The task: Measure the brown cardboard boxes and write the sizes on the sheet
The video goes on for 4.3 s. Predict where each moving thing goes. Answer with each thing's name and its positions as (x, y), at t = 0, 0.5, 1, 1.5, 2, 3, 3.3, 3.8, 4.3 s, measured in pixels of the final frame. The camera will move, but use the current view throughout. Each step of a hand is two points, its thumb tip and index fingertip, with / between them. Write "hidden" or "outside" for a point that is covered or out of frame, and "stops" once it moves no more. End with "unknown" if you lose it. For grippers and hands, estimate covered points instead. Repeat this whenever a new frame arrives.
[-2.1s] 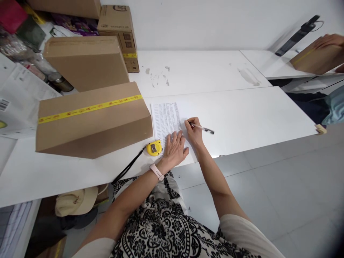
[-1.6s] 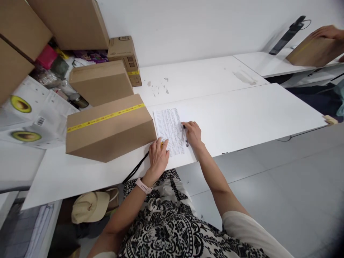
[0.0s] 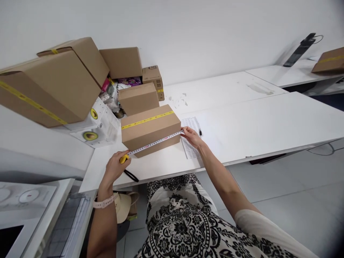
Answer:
long cardboard box with yellow tape: (150, 130) (158, 145) stops
yellow tape measure: (124, 158) (117, 153) (115, 152) (116, 152) (116, 153) (116, 153) (116, 153) (115, 194) (184, 195)
left hand: (130, 157)/(130, 151) (125, 154)/(126, 156) (127, 144)/(126, 151) (126, 146)/(127, 152) (125, 151)/(127, 153) (128, 154)/(126, 154) (128, 154)/(126, 154) (136, 182)/(135, 182) (188, 181)/(183, 165)
right hand: (183, 129)/(184, 133) (185, 126)/(186, 131) (183, 122)/(184, 127) (183, 125)/(181, 123) (181, 126)/(182, 125) (182, 126)/(182, 126) (182, 126)/(182, 126) (188, 113)/(187, 113) (151, 123)/(153, 119)

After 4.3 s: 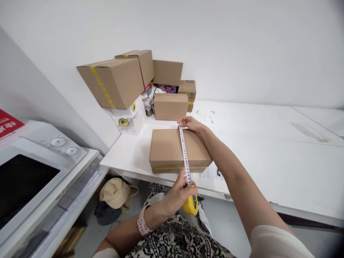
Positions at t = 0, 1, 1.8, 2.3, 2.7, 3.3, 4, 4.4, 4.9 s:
long cardboard box with yellow tape: (178, 150) (178, 150) (178, 150) (178, 150) (178, 150) (178, 150) (168, 128) stops
yellow tape measure: (190, 204) (188, 188) (186, 188) (184, 179) (158, 177) (133, 161) (176, 173) (178, 174) (180, 179)
left hand: (201, 191)/(197, 175) (186, 171)/(186, 163) (190, 173)/(185, 162) (186, 166)/(184, 163) (159, 168)/(158, 164) (133, 151)/(135, 150) (181, 159)/(179, 163) (181, 159)/(182, 161) (183, 163)/(182, 159)
right hand: (177, 126)/(180, 124) (179, 128)/(181, 128) (179, 128)/(181, 128) (178, 127)/(181, 128) (200, 123)/(198, 123) (209, 161)/(211, 149) (186, 123)/(179, 116) (182, 127)/(177, 126) (181, 129)/(176, 128)

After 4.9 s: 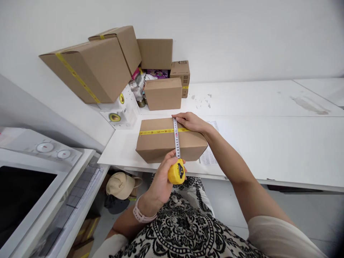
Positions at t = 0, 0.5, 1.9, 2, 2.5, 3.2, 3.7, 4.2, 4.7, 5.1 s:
yellow tape measure: (177, 173) (174, 169) (198, 159) (200, 156) (192, 147) stops
black and white pen: (216, 155) (216, 155) (216, 155) (235, 142) (265, 129) (258, 131) (247, 133) stops
left hand: (178, 157)/(178, 151) (175, 156)/(176, 152) (203, 163)/(196, 142) (204, 160)/(202, 142) (215, 154)/(216, 144) (223, 157)/(220, 146) stops
right hand: (175, 119)/(170, 119) (180, 112)/(175, 109) (217, 148)/(215, 156) (219, 143)/(223, 147) (242, 134)/(240, 130) (227, 137)/(229, 139) (225, 139)/(230, 142) stops

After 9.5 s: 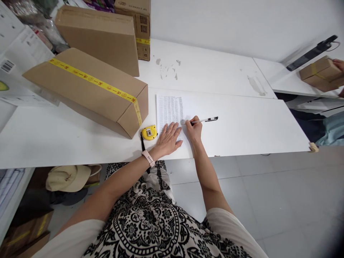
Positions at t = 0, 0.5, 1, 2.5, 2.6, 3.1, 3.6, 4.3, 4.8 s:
long cardboard box with yellow tape: (91, 90) (91, 90) (91, 90) (91, 90) (91, 90) (88, 94) (99, 92) (102, 89) (102, 88)
yellow tape measure: (149, 133) (149, 133) (149, 133) (90, 166) (36, 148) (60, 125) (31, 99) (32, 82) (37, 102)
black and white pen: (203, 120) (203, 121) (203, 120) (163, 126) stops
right hand: (188, 121)/(190, 124) (188, 121)/(191, 124) (188, 122)/(191, 124) (144, 152)/(148, 138) (140, 145)/(150, 128) (103, 145)/(114, 118) (125, 137)/(142, 118) (116, 137)/(141, 114) (117, 124)/(144, 103)

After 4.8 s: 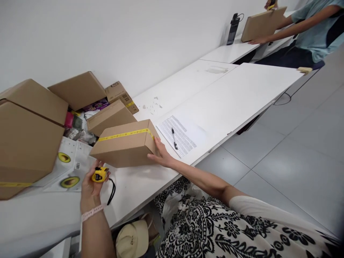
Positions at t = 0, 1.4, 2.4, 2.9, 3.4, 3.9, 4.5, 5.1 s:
long cardboard box with yellow tape: (126, 144) (131, 165) stops
yellow tape measure: (99, 175) (151, 194) (80, 199) (85, 193) (86, 194) (82, 199) (152, 190) (152, 193)
left hand: (95, 170)/(99, 161) (157, 195)/(140, 174) (86, 195)/(89, 186) (87, 194)/(93, 186) (87, 196)/(92, 188) (89, 200)/(91, 193) (142, 185)/(144, 172) unknown
right hand: (145, 156)/(153, 136) (153, 175)/(155, 181) (144, 139)/(150, 137) (141, 143)/(148, 141) (140, 143)/(149, 143) (142, 142)/(146, 139) (115, 142)/(117, 140) (119, 146)/(125, 144)

